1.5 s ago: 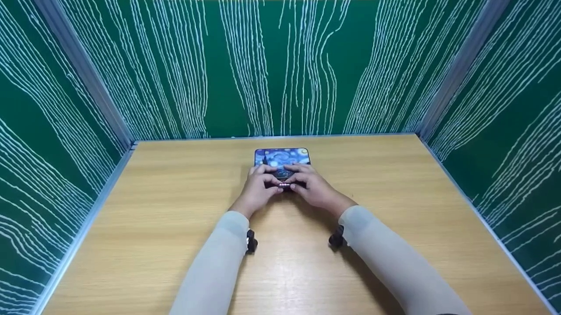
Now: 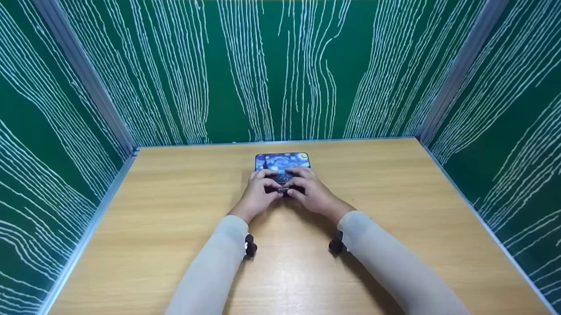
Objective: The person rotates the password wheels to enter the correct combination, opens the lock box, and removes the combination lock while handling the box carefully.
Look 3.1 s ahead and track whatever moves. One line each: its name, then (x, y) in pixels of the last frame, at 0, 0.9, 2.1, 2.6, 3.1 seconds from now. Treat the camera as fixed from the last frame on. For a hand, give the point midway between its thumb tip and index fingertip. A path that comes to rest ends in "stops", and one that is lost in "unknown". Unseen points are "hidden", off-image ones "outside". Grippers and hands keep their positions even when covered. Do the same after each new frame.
small combination padlock: (282, 189) (284, 188) (315, 189) (327, 194) (327, 194)
left hand: (293, 189) (293, 185) (324, 188) (339, 207) (338, 211)
right hand: (298, 188) (299, 185) (328, 191) (339, 195) (339, 195)

